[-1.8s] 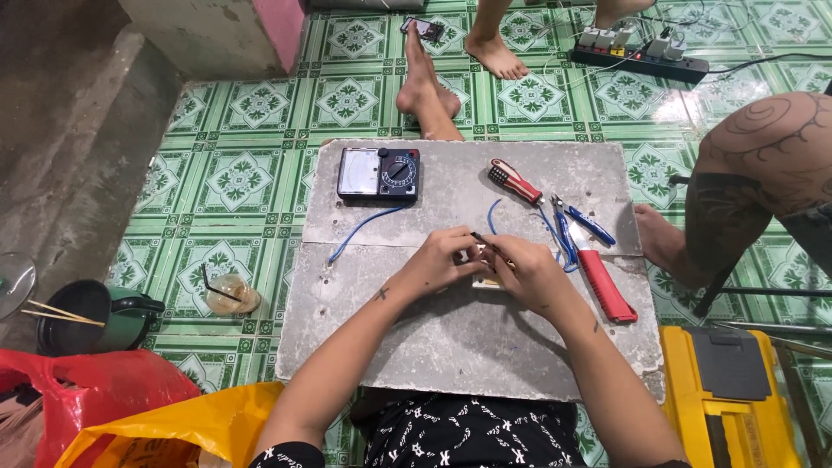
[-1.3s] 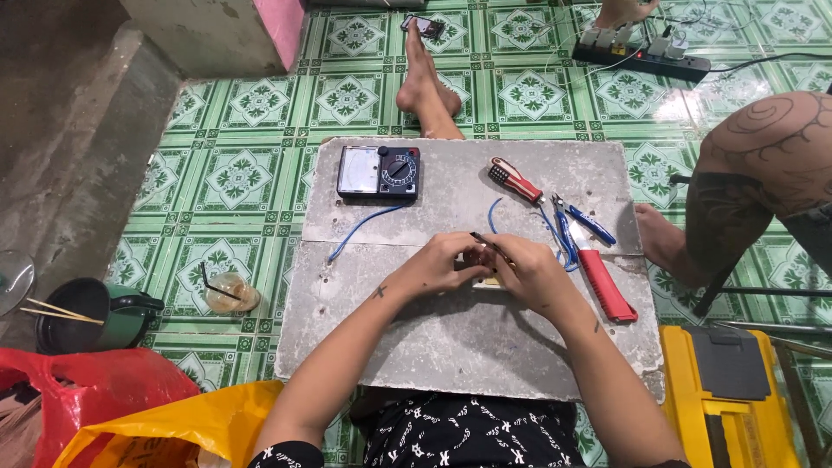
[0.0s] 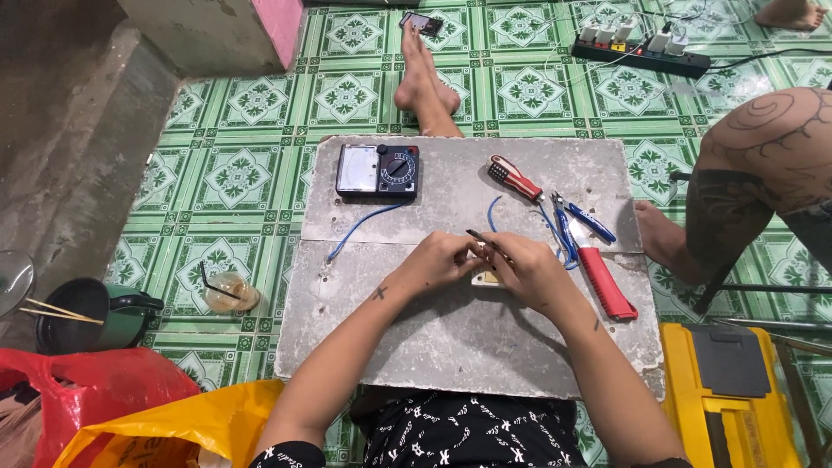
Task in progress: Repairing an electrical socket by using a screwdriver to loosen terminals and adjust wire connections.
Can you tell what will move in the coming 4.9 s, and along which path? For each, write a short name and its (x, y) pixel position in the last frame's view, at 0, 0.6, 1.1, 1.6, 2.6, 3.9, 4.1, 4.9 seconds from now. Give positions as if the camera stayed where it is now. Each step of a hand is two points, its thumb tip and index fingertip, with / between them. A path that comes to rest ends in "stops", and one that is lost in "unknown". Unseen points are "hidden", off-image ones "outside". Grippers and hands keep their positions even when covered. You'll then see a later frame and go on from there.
thin metal screwdriver: (489, 243) (489, 242) (490, 241) (506, 230) stops
right hand: (489, 248)/(477, 237) (492, 250)/(480, 237) (493, 250)/(481, 237) (499, 239)/(488, 226) (489, 243)/(491, 237) (493, 244)/(485, 225) (495, 243)/(489, 224) (493, 244)/(487, 231)

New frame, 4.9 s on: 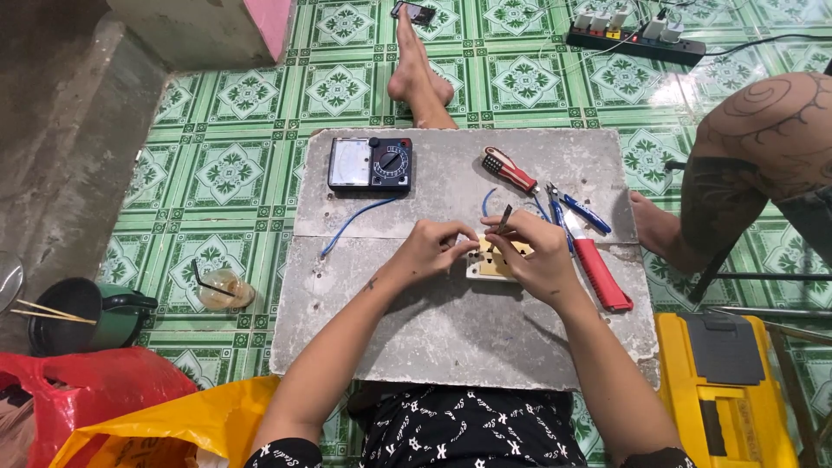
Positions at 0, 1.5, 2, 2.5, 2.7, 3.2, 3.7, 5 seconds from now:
thin metal screwdriver: (501, 229) (542, 209) (565, 212) (512, 242) (516, 245) (536, 220) (651, 332) (500, 285)
cream socket faceplate with blue wiring: (498, 259) (457, 194) (453, 206) (435, 216) (447, 256) (465, 323) (457, 333) (452, 329)
cream plastic socket box: (498, 277) (498, 277) (498, 277) (497, 260) (500, 260) (516, 240) (523, 240) (523, 240)
left hand: (474, 245)/(476, 242) (454, 206)/(440, 192) (433, 189)/(422, 228) (409, 183)/(421, 218) (443, 222)/(434, 249) (483, 290)/(445, 300) (486, 296)/(452, 282) (469, 266)/(467, 260)
right hand: (490, 237)/(484, 224) (535, 218)/(570, 173) (572, 217)/(549, 189) (488, 253)/(511, 252) (502, 246)/(513, 250) (512, 220)/(527, 233) (649, 364)/(640, 367) (503, 307)/(518, 330)

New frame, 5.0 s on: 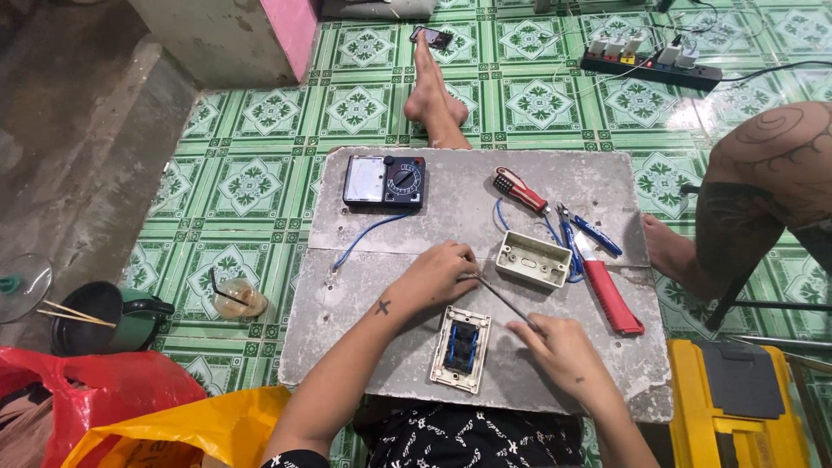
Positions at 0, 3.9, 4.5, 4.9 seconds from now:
cream socket faceplate with blue wiring: (460, 348) (455, 355) (462, 332) (449, 285)
left hand: (479, 285)/(477, 278) (476, 336)/(486, 320) (466, 328)/(477, 312) (441, 277)/(444, 264)
right hand: (512, 328)/(528, 351) outside (617, 450)/(621, 459) (502, 269)/(512, 263)

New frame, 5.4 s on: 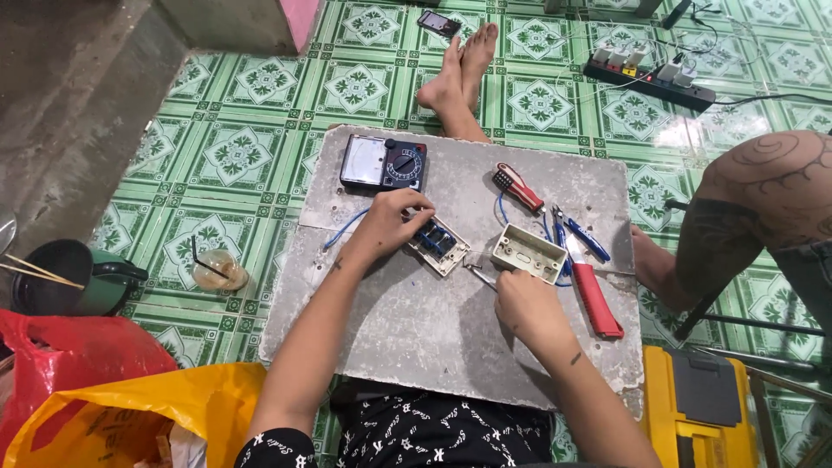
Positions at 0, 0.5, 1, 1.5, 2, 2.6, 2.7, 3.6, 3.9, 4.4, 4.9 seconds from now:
thin metal screwdriver: (497, 286) (494, 276) (502, 247) (555, 256) (472, 258) (470, 266) (470, 266) (475, 264) (475, 265) (482, 264) (478, 275)
cream socket faceplate with blue wiring: (434, 241) (430, 244) (431, 247) (421, 248) (421, 252) (423, 255) (424, 254) (427, 255) (428, 255) (430, 254) (434, 252)
left hand: (430, 214)/(431, 212) (437, 235)/(436, 226) (452, 242)/(453, 228) (439, 221)/(422, 218) (437, 217)/(426, 220) (450, 218)/(431, 235) (452, 219)/(431, 237) (456, 221)/(430, 245) (457, 220)/(430, 243) (454, 216)/(429, 237) (458, 233)/(437, 237)
right hand: (508, 300)/(513, 299) (498, 293)/(504, 291) (503, 256)/(510, 213) (522, 246)/(509, 250) (485, 270)/(483, 269) (479, 271)/(487, 282) (477, 271)/(486, 280) (476, 270)/(473, 266) (477, 268)/(477, 267) (484, 274)/(488, 264) (478, 282)/(480, 276)

